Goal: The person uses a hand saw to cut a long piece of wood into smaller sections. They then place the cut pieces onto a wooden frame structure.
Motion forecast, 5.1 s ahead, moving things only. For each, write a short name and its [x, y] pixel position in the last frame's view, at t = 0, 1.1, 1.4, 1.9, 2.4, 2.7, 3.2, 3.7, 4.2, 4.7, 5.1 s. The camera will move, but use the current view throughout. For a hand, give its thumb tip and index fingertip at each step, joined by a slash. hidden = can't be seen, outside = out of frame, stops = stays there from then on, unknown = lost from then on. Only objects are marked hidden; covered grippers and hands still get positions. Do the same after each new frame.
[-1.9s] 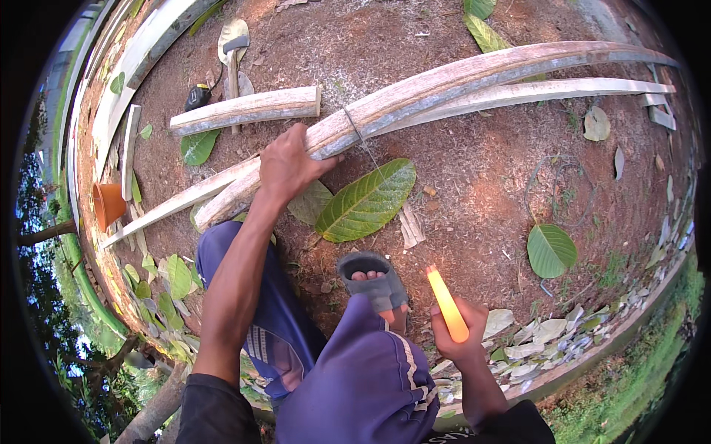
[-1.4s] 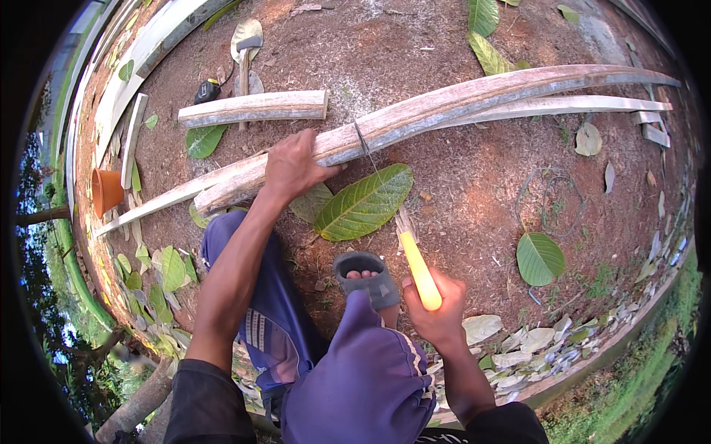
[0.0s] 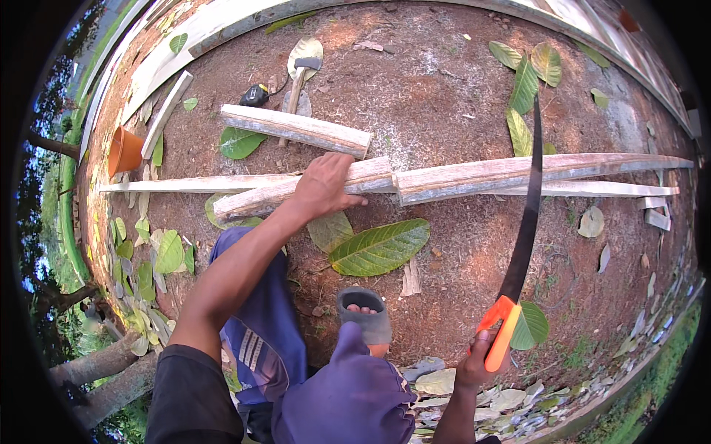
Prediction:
short sawn wood piece with bark edge: [302, 190] [325, 176] [344, 130] [304, 78] [310, 62] [296, 89] [300, 89] [314, 39] [334, 64] outside outside
left hand: [364, 202]/[350, 162] [321, 195]/[318, 169] [356, 122]/[342, 95] [306, 50]/[309, 59] [284, 46]/[309, 43] [279, 138]/[288, 112] [276, 154]/[280, 124] [270, 162]/[272, 132] [231, 164]/[227, 147] [270, 62]/[260, 71] [312, 13]/[305, 34]
right hand: [480, 336]/[481, 337] [453, 277]/[465, 262] [352, 229]/[383, 195] [301, 171]/[348, 148] [287, 129]/[335, 128] [285, 138]/[332, 134] [284, 124]/[341, 116] [352, 30]/[355, 8] [380, 76]/[399, 64] outside [477, 1]/outside

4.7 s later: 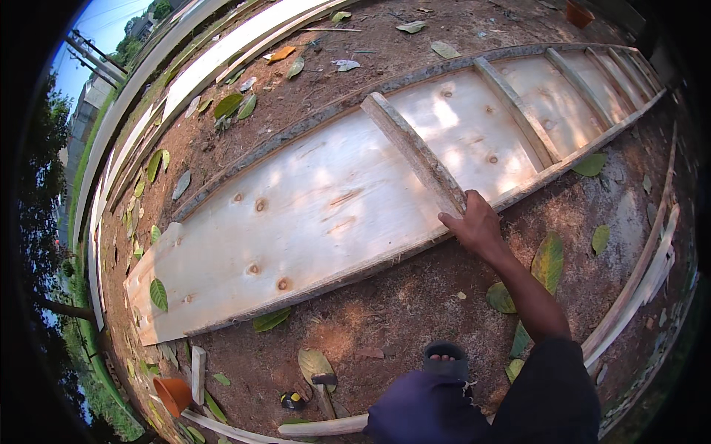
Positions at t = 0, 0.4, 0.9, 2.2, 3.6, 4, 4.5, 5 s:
short sawn wood piece with bark edge: [418, 153] [434, 133] [429, 137] [428, 146] [392, 160] stops
left hand: [289, 391]/[280, 387] [306, 382]/[309, 387] [322, 342]/[342, 356] [395, 243]/[380, 228] [427, 213]/[403, 212] stops
right hand: [441, 217]/[465, 201] [449, 190]/[462, 174] [447, 193]/[460, 177] [416, 138]/[431, 122] [379, 153]/[391, 140] [371, 153]/[384, 142] stops

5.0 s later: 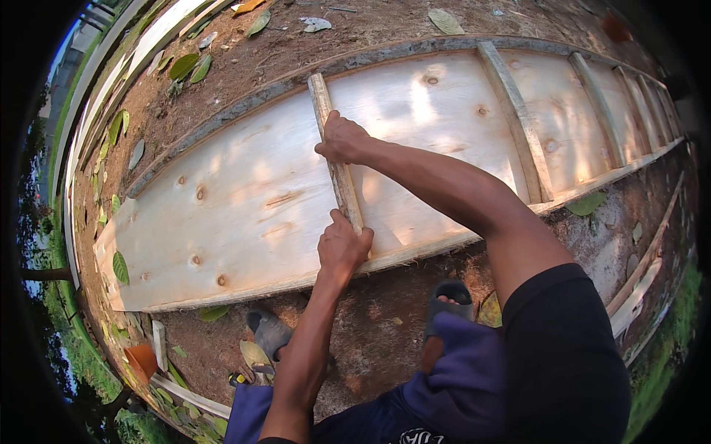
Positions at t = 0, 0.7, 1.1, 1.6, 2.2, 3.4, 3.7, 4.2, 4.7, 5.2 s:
short pale wood piece: [200, 402] [200, 402] [200, 402] [200, 402] [227, 410] [297, 190] [299, 186] [260, 195] [201, 223] [197, 227]
left hand: [366, 230]/[341, 223] [371, 229]/[343, 221] [293, 278]/[273, 262] [293, 410]/[292, 417] [261, 391]/[268, 390] [332, 223]/[306, 217] [337, 212]/[307, 211] [293, 211]/[274, 211] [232, 231]/[217, 233] [225, 236]/[212, 236]
right hand: [320, 146]/[336, 127] [321, 147]/[340, 126] [325, 140]/[341, 113] [327, 219]/[309, 198] [326, 232]/[309, 213] [411, 185]/[406, 166] stops

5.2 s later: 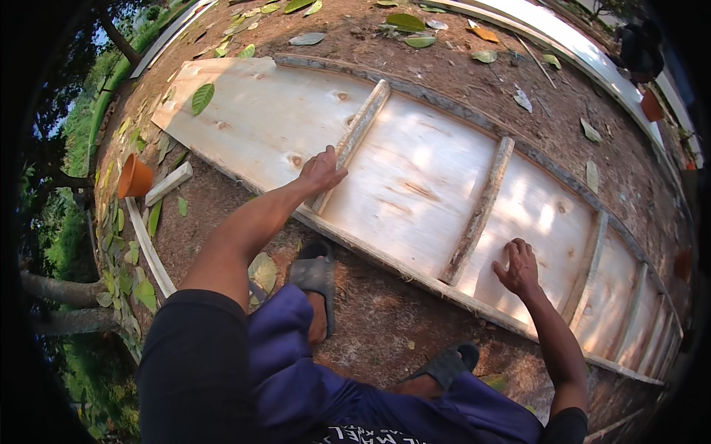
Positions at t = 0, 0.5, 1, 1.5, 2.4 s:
short pale wood piece: [350, 143] [351, 142] [340, 140] stops
left hand: [341, 169]/[328, 158] [341, 170]/[327, 157] [330, 165]/[317, 155] [329, 165]/[316, 155] [339, 156]/[326, 125]

